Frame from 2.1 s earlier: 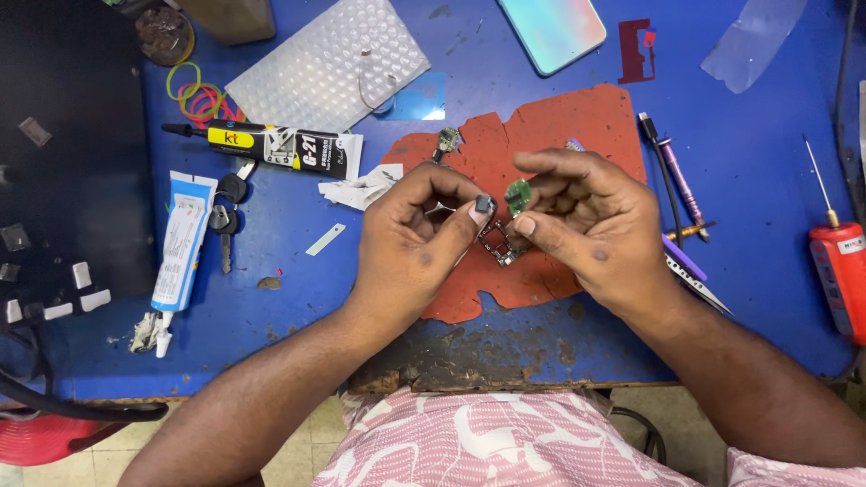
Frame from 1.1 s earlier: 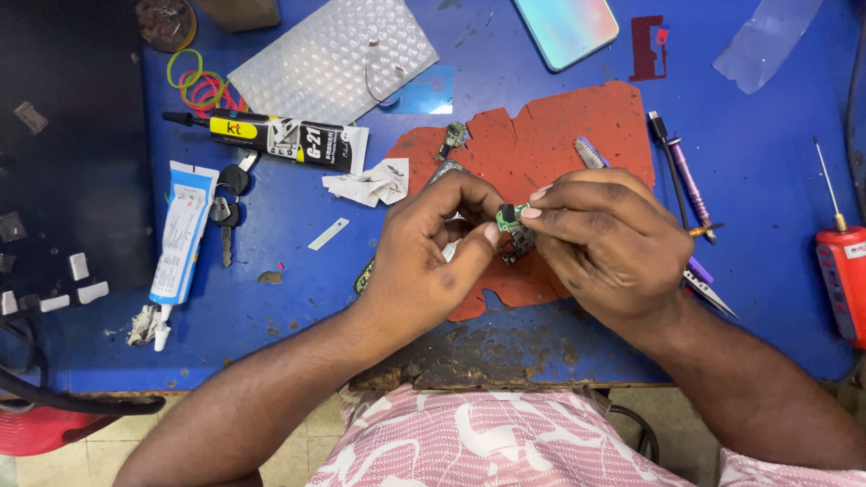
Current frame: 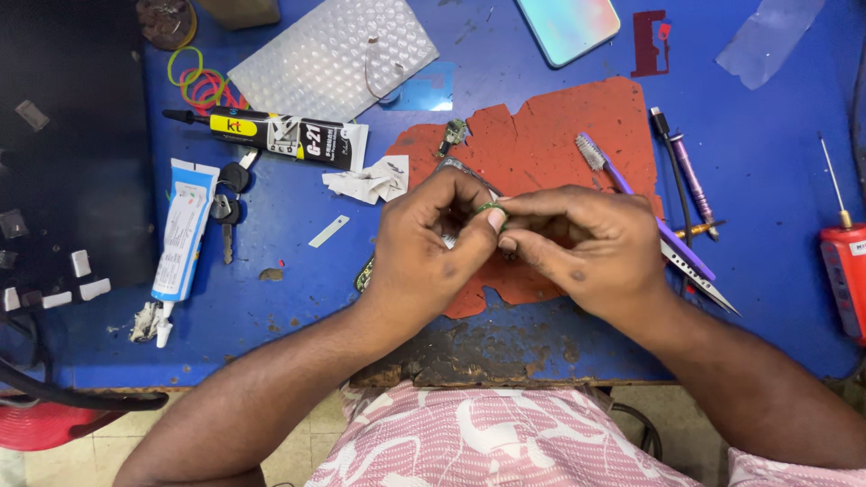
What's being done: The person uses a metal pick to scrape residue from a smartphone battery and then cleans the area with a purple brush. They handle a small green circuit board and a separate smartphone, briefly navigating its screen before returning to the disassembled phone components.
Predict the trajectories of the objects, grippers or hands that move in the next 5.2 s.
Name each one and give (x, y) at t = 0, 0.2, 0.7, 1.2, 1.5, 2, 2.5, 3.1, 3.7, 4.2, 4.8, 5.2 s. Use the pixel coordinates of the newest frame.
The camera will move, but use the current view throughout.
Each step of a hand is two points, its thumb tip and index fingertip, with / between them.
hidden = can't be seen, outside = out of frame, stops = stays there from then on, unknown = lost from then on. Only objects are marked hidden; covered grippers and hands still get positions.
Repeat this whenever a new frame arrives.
small green circuit board: (489, 207) (504, 209) (526, 236) (518, 222) (524, 221) (564, 172) (545, 165) (538, 160) stops
small dark olive circuit board: (453, 135) (453, 135) (453, 135) (453, 135) (453, 135) (453, 135) (465, 135) (527, 203) (525, 213) stops
left hand: (498, 214)/(488, 214) (482, 200)/(498, 209) (517, 242)/(523, 215) (509, 234)/(505, 211) (504, 233)/(499, 216) (413, 131)/(411, 115) (455, 144)/(446, 139) (511, 201)/(526, 194) (514, 211)/(511, 202) (512, 220)/(510, 207) (506, 236)/(510, 216) (498, 220)/(501, 206)
right hand: (514, 234)/(510, 201) (527, 226)/(519, 191) (562, 223)/(561, 192) (532, 230)/(531, 214) (535, 233)/(536, 208) (585, 177)/(597, 167) (552, 186)/(567, 167) (558, 194)/(552, 175) (545, 203)/(539, 190) (542, 204)/(537, 193) (535, 201)/(531, 190) (534, 203)/(530, 190)

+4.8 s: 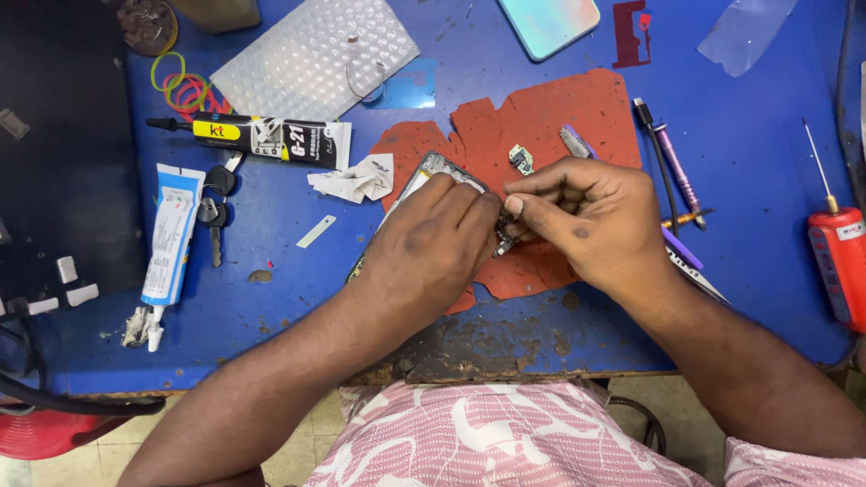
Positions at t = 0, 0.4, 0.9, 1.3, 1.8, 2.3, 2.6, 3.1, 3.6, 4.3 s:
small dark olive circuit board: (505, 214) (506, 216) (509, 218) (510, 220) (501, 215) (504, 222) (499, 218) (544, 178) (590, 138) (593, 151)
purple toothbrush: (632, 198) (632, 198) (632, 198) (632, 198) (632, 198) (632, 198) (632, 198) (632, 198) (632, 204) (632, 215)
left hand: (488, 237)/(490, 217) (479, 222)/(480, 207) (492, 242)/(492, 214) (495, 228)/(493, 218) (484, 209)/(477, 207) (509, 239)/(493, 216) (501, 231)/(487, 220) (474, 189)/(466, 201) (461, 186)/(454, 197) (457, 187)/(449, 195)
right hand: (516, 202)/(513, 191) (515, 203)/(511, 191) (517, 202)/(512, 195) (519, 200)/(512, 193) (523, 203)/(513, 188) (523, 204)/(518, 189) (521, 213)/(515, 193) (550, 180)/(550, 173) (587, 160)/(595, 146) (598, 152)/(604, 138)

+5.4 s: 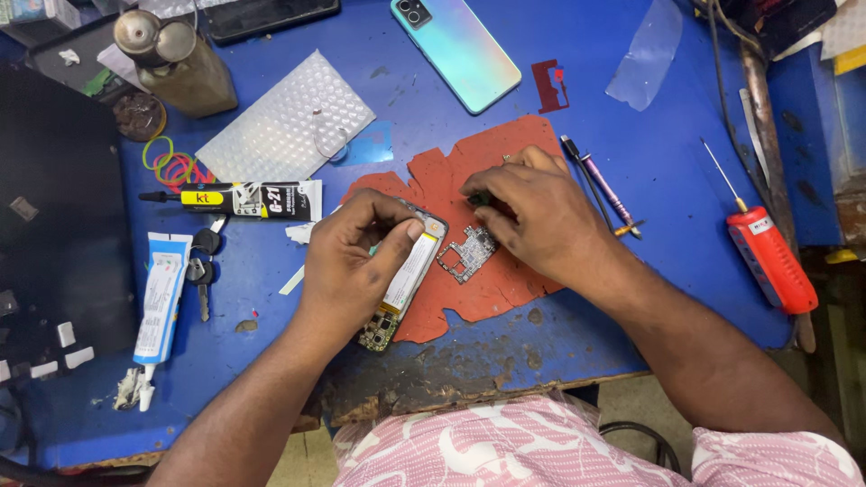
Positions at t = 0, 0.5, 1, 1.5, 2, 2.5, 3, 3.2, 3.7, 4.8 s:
small green circuit board: (479, 199) (490, 198) (468, 216) (449, 223) (446, 218) (445, 216) (442, 221) (445, 227) (442, 234) (442, 235)
left hand: (417, 228)/(410, 228) (428, 234)/(412, 236) (422, 225)/(428, 216) (423, 224)/(433, 212) (419, 225)/(436, 214) (422, 227)/(436, 211) (417, 222)/(430, 216) (410, 216)/(421, 209) (424, 241)/(409, 203) (438, 251)/(417, 173)
right hand: (479, 218)/(470, 189) (493, 204)/(493, 178) (481, 214)/(478, 187) (469, 222)/(465, 201) (468, 213)/(467, 193) (466, 217)/(464, 195) (462, 222)/(459, 201) (463, 225)/(457, 205) (457, 232)/(452, 216) (459, 235)/(456, 224)

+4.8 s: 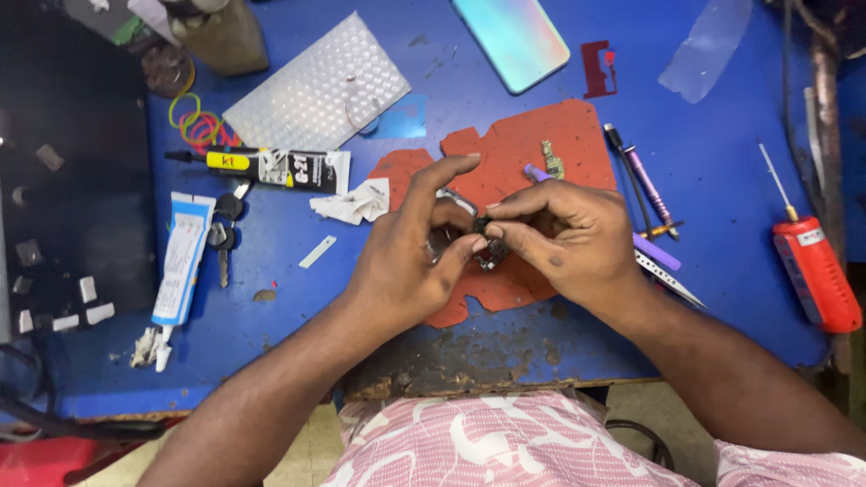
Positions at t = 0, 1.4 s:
left hand: (479, 242)/(467, 158) (479, 238)/(467, 219)

